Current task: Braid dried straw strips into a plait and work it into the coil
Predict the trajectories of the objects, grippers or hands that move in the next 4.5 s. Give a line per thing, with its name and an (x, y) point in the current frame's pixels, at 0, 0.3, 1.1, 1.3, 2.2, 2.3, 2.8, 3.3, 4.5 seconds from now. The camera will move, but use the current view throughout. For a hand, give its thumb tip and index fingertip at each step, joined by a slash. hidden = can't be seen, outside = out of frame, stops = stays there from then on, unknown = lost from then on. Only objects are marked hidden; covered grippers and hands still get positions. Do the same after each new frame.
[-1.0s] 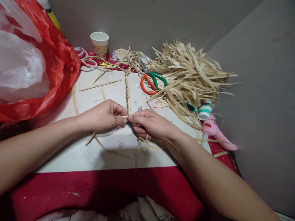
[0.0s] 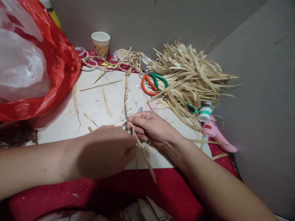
left hand: (134, 146)/(126, 150) (130, 118)/(131, 122) (132, 120)/(128, 128) (132, 122)/(123, 125) (128, 121)/(119, 125) (128, 121)/(118, 124) (127, 121)/(117, 124) (128, 122)/(119, 124) (131, 119)/(117, 125)
right hand: (127, 119)/(130, 128) (129, 117)/(132, 127) (128, 124)/(129, 132) (134, 121)/(139, 131) (151, 139)/(144, 134) (150, 138)/(149, 140) (170, 133)/(178, 140) (161, 145)/(154, 145) (137, 125)/(145, 137)

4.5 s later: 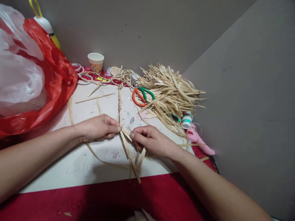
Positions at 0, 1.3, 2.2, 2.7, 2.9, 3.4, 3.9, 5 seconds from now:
braided straw plait: (120, 112) (119, 112) (118, 116) (117, 113) (116, 112) (118, 113) (115, 109) (109, 107)
left hand: (124, 130)/(113, 135) (122, 132)/(114, 135) (123, 131)/(120, 138) (122, 129)/(120, 134) (122, 128)/(121, 133) (124, 131)/(118, 138) (125, 126)/(120, 132) (120, 118)/(116, 127)
right hand: (131, 135)/(138, 146) (125, 128)/(128, 135) (127, 151)/(132, 167) (116, 137)/(115, 148) (115, 134)/(115, 145) (114, 137)/(114, 145) (142, 118)/(145, 120) (109, 179)/(112, 188)

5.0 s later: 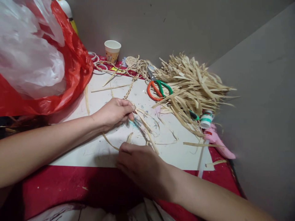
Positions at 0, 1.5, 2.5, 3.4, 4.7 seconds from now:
braided straw plait: (126, 96) (129, 102) (131, 102) (136, 100) (137, 103)
long curved straw strip: (115, 148) (115, 143) (114, 146) (116, 141) hidden
left hand: (137, 108)/(132, 116) (136, 119)/(136, 123) (139, 119)/(134, 124) (139, 118)/(136, 129) (141, 121)/(136, 131)
right hand: (121, 165)/(124, 173) (132, 137)/(129, 136) (141, 123)/(140, 125) (140, 116)/(141, 120) (137, 123)/(145, 129)

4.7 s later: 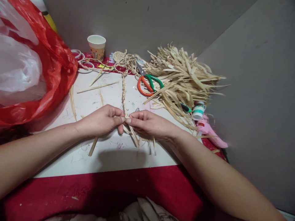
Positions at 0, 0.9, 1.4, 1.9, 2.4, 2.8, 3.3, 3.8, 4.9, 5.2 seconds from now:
braided straw plait: (124, 102) (124, 103) (128, 103) (131, 102) (129, 105) (126, 104) (125, 102) (122, 104) stops
left hand: (129, 121)/(125, 131) (123, 121)/(123, 126) (129, 123)/(128, 128) (127, 128)/(129, 134) (128, 132)/(124, 136) (124, 129)/(115, 137) (111, 109)/(119, 103) (122, 123)/(122, 128) (123, 123)/(122, 129) (123, 124)/(121, 131)
right hand: (124, 123)/(135, 128) (125, 121)/(128, 128) (126, 122)/(124, 129) (126, 120)/(137, 127) (123, 126)/(132, 131) (124, 125)/(130, 130) (124, 123)/(124, 129) (123, 125)/(125, 130) (126, 127)/(129, 133) (130, 126)/(132, 131)

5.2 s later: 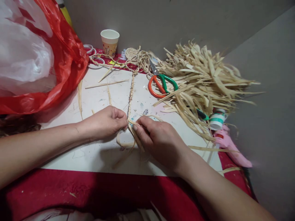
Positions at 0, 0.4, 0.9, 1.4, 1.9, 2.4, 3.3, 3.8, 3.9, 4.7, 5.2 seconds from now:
left hand: (129, 124)/(126, 131) (133, 123)/(125, 130) (133, 120)/(127, 125) (135, 119)/(128, 124) (136, 121)/(128, 125) (135, 124)/(130, 129) (132, 127)/(126, 138) (131, 144)/(133, 139) (134, 149)/(134, 150) (129, 126)/(133, 133) (136, 125)/(134, 131)
right hand: (136, 127)/(138, 132) (132, 137)/(133, 140) (139, 148)/(147, 159) (133, 116)/(133, 127) (133, 118)/(147, 131) (131, 119)/(139, 132) (136, 127)/(140, 137) (132, 124)/(139, 138) (133, 123)/(133, 135) (134, 124)/(136, 135) (133, 126)/(133, 137)

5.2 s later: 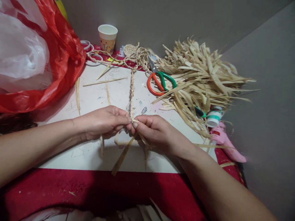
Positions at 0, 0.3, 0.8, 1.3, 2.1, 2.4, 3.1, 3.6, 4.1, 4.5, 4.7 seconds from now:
left hand: (135, 123)/(133, 129) (132, 123)/(131, 129) (131, 124)/(127, 132) (137, 122)/(134, 128) (133, 114)/(123, 118) (133, 117)/(126, 123) (135, 118)/(128, 124) (137, 118)/(130, 124) (140, 118)/(133, 125) (138, 119)/(132, 127) (138, 120)/(132, 127)
right hand: (132, 124)/(132, 135) (131, 126)/(134, 137) (132, 128)/(139, 141) (132, 143)/(132, 146) (146, 127)/(150, 135) (169, 107)/(165, 92) (207, 93)/(204, 78) (142, 129)/(147, 138) (143, 129)/(155, 140) (144, 132)/(157, 142) (145, 139)/(160, 147)

